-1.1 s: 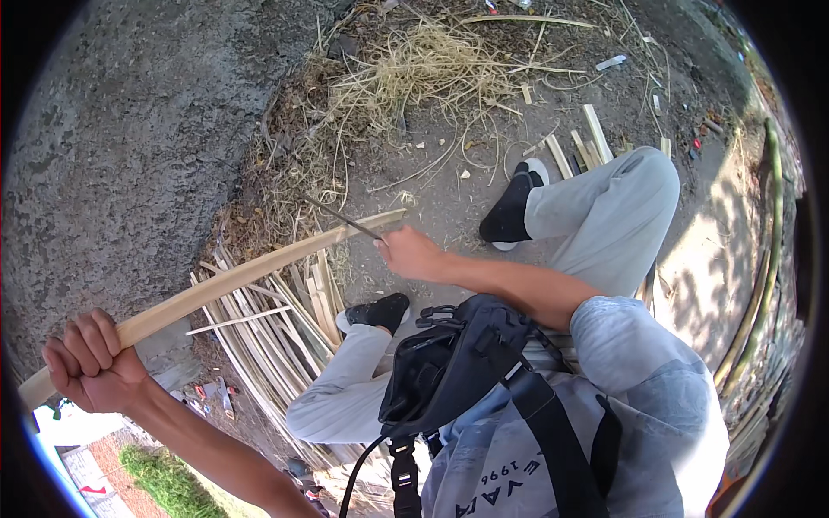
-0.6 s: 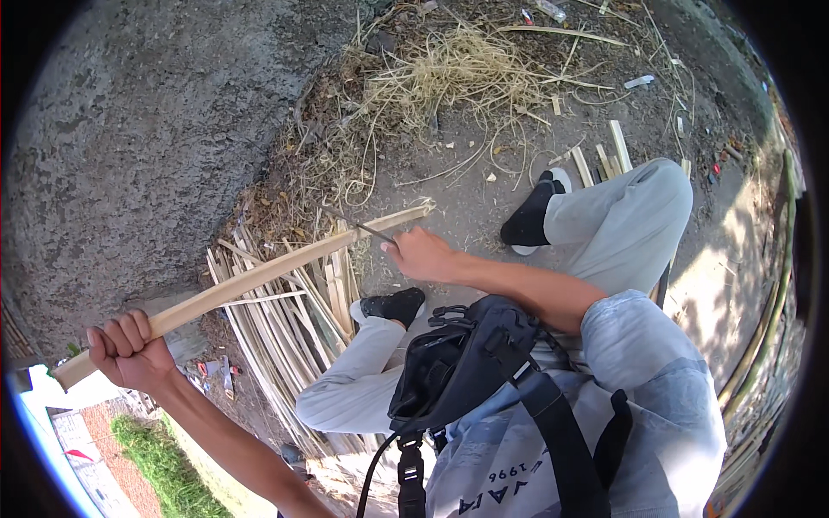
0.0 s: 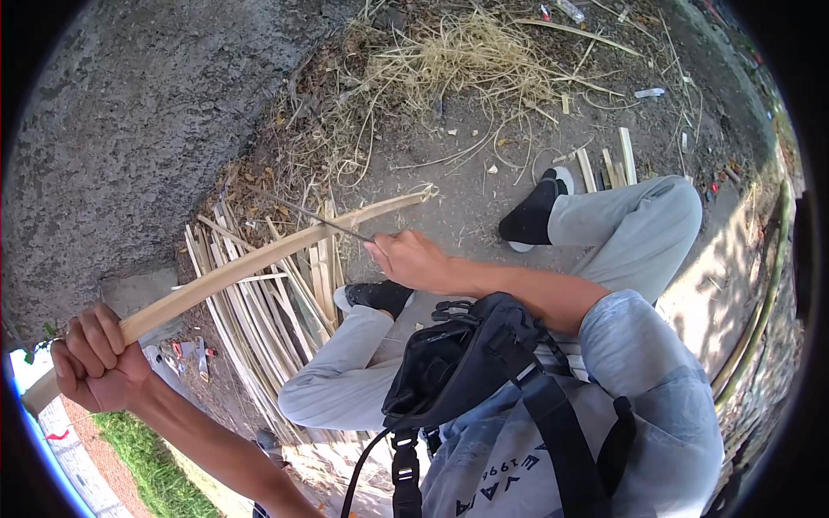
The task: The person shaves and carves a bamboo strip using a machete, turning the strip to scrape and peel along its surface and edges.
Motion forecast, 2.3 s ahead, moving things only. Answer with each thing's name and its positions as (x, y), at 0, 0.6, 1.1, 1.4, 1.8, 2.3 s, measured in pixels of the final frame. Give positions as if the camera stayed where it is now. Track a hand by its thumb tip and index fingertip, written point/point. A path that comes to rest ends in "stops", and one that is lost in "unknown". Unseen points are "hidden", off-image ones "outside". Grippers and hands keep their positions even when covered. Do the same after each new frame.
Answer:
long pale bamboo strip: (236, 271) (235, 278) (257, 273) (260, 280) (234, 263) (201, 224)
dark-bladed machete: (334, 225) (351, 205) (393, 195) (384, 204) (380, 198) (374, 188)
left hand: (56, 343)/(84, 370) (67, 374)/(89, 385) (89, 377)/(101, 380) (91, 409)/(95, 401) (62, 334)/(82, 359) (31, 199)/(49, 257)
right hand: (371, 249)/(384, 250) (392, 225)/(405, 231) (415, 214)/(423, 219) (409, 218)/(420, 227) (405, 218)/(417, 228) (413, 210)/(427, 220)

